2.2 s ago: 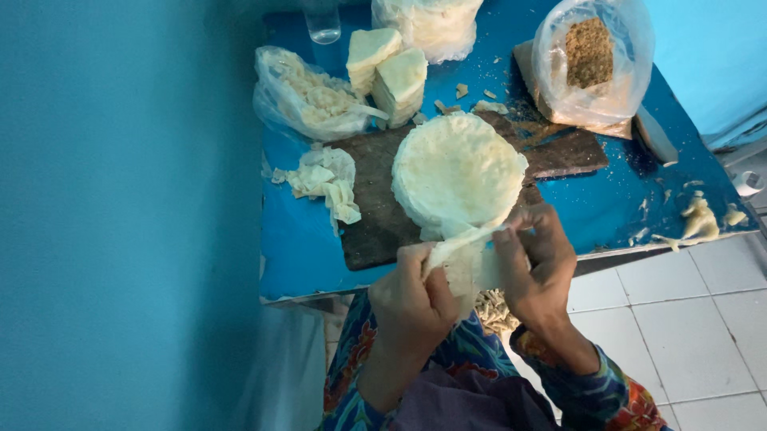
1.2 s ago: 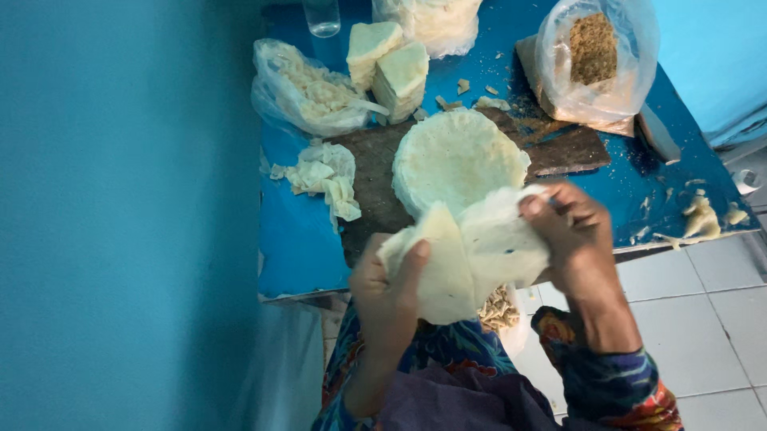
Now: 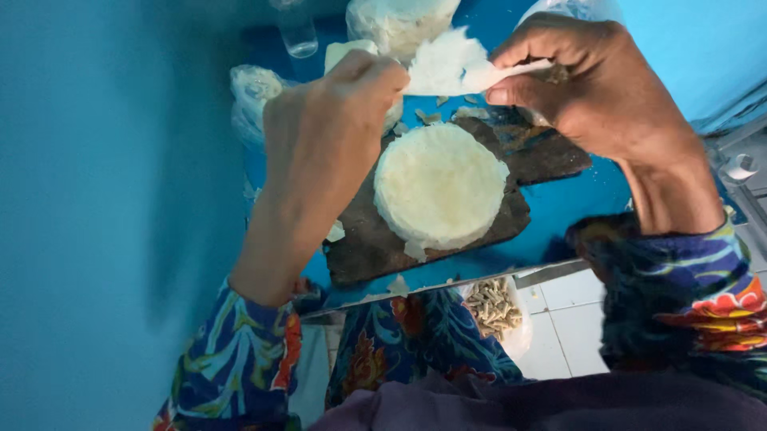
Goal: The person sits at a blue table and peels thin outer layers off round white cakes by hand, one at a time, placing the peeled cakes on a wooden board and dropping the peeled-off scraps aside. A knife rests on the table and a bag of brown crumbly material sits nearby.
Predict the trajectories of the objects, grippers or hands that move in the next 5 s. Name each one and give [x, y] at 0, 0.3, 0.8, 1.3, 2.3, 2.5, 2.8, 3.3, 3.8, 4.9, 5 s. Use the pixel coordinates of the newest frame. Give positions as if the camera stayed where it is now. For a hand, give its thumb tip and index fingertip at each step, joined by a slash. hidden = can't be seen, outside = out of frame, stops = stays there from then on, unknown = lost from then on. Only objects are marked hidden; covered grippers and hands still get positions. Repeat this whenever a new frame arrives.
thin white round wrapper sheet: [453, 67] [435, 178] [434, 182] [440, 184] [431, 151] [431, 151] [431, 151] hidden hidden hidden hidden
thin white round wrapper sheet: hidden hidden hidden [367, 260] [440, 223] [461, 205] [469, 203] [462, 196] [440, 186] stops
left hand: [381, 97]/[391, 93] [392, 211]/[399, 200] [382, 226]/[398, 203] [392, 169]/[386, 167] [439, 232]/[430, 165] [423, 201]/[420, 184] [421, 177]/[414, 203] [432, 164]/[417, 179] [410, 143]/[398, 150] [409, 284]/[404, 281] [372, 285]/[372, 285]
right hand: [493, 99]/[491, 87] [468, 202]/[459, 192] [481, 229]/[469, 221] [457, 136]/[458, 128] [470, 209]/[460, 179] [489, 192]/[483, 154] [496, 179]/[489, 148] [510, 150]/[517, 136] [465, 135]/[464, 129] [447, 232]/[432, 206] [447, 232]/[431, 207]

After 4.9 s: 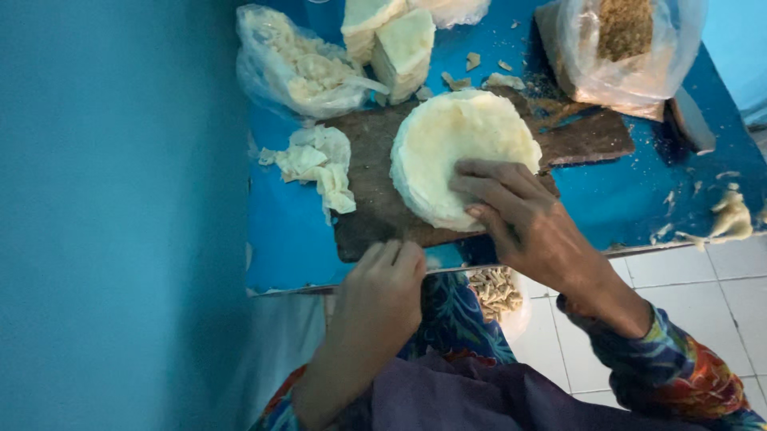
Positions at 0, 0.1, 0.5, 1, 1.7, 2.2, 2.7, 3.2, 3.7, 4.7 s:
bunch of torn white wrapper scraps: [316, 164] [316, 164] [311, 148] [395, 221] [331, 297] [382, 310] [403, 316] [395, 340] [360, 366] [260, 204]
small white wrapper scrap: [431, 262] [431, 262] [431, 262] [423, 271] [415, 280] [412, 275] [423, 277] hidden hidden hidden
left hand: [421, 265]/[417, 261] [381, 263]/[381, 262] [314, 156]/[315, 152] [379, 172]/[392, 172] [372, 298]/[372, 290] [423, 314]/[425, 311] [395, 293]/[402, 303] [382, 324]/[400, 318] [350, 345]/[374, 332] [238, 199]/[253, 169]
right hand: [469, 212]/[455, 182] [469, 212]/[454, 184] [468, 212]/[455, 185] [429, 197]/[422, 173] [445, 291]/[415, 276] [426, 276]/[399, 236] [455, 281]/[418, 264] [427, 368]/[408, 339] [402, 405]/[377, 375] [477, 292]/[454, 279]

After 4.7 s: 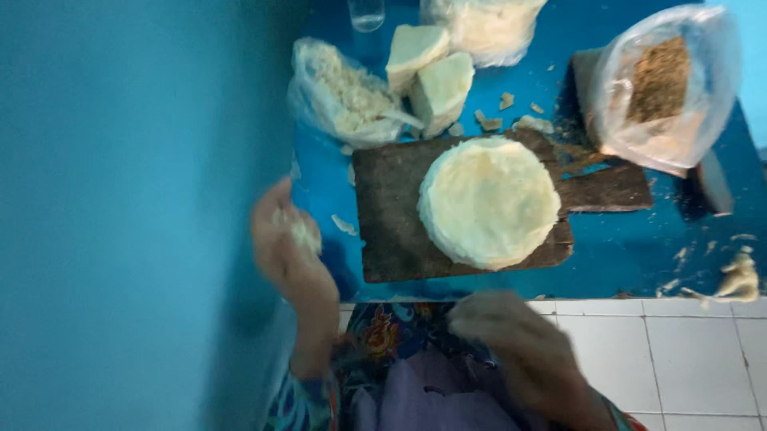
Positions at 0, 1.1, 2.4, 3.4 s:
bunch of torn white wrapper scraps: [301, 235] [324, 194] stops
left hand: [282, 228]/[294, 198] [476, 193]/[430, 184] [452, 234]/[435, 176] [468, 225]/[419, 175]
right hand: [482, 332]/[463, 319] [528, 215]/[542, 175] [484, 250]/[484, 218] [503, 231]/[509, 201]

